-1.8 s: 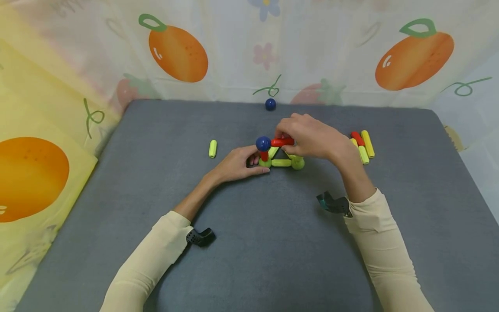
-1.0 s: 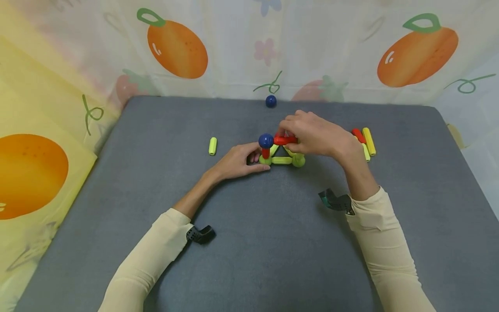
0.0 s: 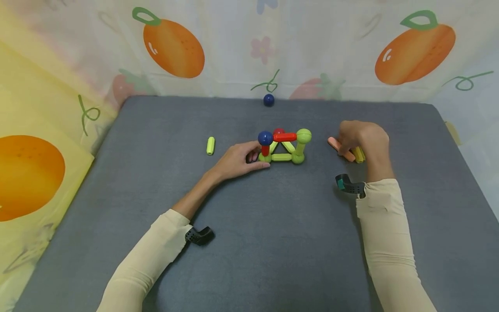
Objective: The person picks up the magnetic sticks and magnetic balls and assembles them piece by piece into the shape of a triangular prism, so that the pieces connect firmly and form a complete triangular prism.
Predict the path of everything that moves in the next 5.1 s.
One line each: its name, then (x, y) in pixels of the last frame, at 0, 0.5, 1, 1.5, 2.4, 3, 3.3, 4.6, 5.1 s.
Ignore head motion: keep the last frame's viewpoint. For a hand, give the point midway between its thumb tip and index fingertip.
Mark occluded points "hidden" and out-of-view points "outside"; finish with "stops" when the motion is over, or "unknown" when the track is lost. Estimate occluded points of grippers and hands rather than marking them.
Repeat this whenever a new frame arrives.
magnetic stick-and-ball structure: (283, 147) (283, 144) (282, 142) (280, 140) (279, 140) (282, 142) (283, 142) (270, 136) (274, 142)
short red magnetic stick: (285, 137) (285, 134) (284, 131) (284, 131) (284, 131) (284, 131) (285, 130) (268, 122) (274, 120)
long salmon-orange magnetic stick: (342, 149) (327, 150) (291, 163) (278, 150) (281, 147) (283, 144) (283, 144) hidden (272, 132)
left hand: (259, 162) (261, 158) (262, 155) (262, 156) (262, 156) (261, 157) (261, 156) (260, 151) (254, 141)
right hand: (338, 156) (329, 155) (290, 167) (275, 156) (276, 148) (298, 149) (297, 150) (273, 156) (284, 161)

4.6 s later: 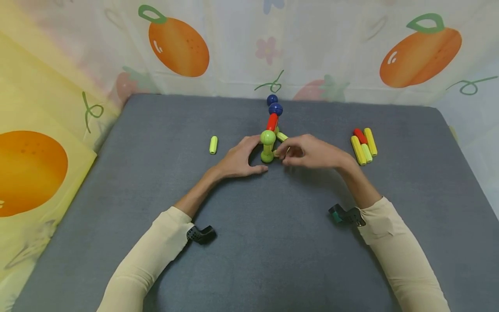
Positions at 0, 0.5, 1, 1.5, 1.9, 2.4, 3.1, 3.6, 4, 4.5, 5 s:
magnetic stick-and-ball structure: (274, 136) (278, 142) (283, 140) (286, 144) stops
short red magnetic stick: (272, 122) (278, 120) (284, 119) (289, 124) stops
long salmon-orange magnetic stick: hidden (276, 132) (282, 131) (286, 135) stops
short red magnetic stick: (360, 136) (360, 136) (360, 136) (360, 135) (359, 134) (360, 128) (362, 122) (332, 147) (293, 159) (290, 162) (287, 163)
left hand: (263, 152) (258, 141) (264, 137) (267, 143) stops
right hand: (277, 157) (287, 162) (288, 141) (331, 127) (355, 138) (353, 130) (355, 127) (326, 149) (289, 160) (285, 164) (297, 100)

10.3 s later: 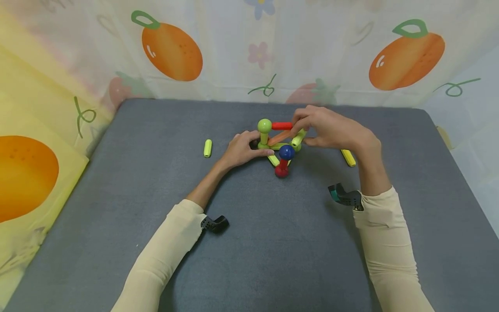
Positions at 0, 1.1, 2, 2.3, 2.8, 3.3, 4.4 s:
short lime-green magnetic stick: (207, 148) (207, 148) (207, 148) (207, 148) (208, 148) (231, 125) (277, 143)
left hand: (261, 151) (264, 150) (263, 150) (260, 149) (206, 149) (228, 132) (273, 139)

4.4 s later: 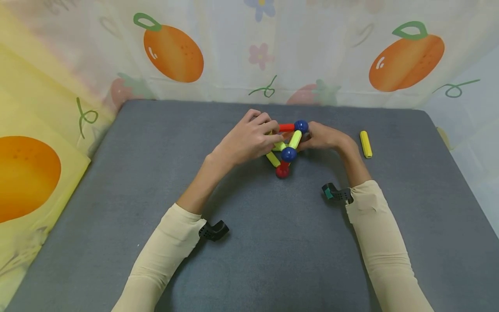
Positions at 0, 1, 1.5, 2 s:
magnetic stick-and-ball structure: (283, 148) (283, 146) (288, 134) (286, 134)
short red magnetic stick: (285, 127) (285, 127) (292, 116) (294, 118)
long salmon-orange magnetic stick: (282, 137) (282, 137) (288, 126) hidden
short red magnetic stick: (285, 166) (285, 166) (276, 149) (268, 144)
dark blue magnetic ball: (288, 154) (288, 154) (278, 137) (270, 132)
short lime-green magnetic stick: (296, 140) (296, 140) (293, 130) (288, 130)
short lime-green magnetic stick: (278, 144) (277, 138) (277, 123) (277, 118)
left hand: (274, 140) (257, 159) (270, 150) (268, 151)

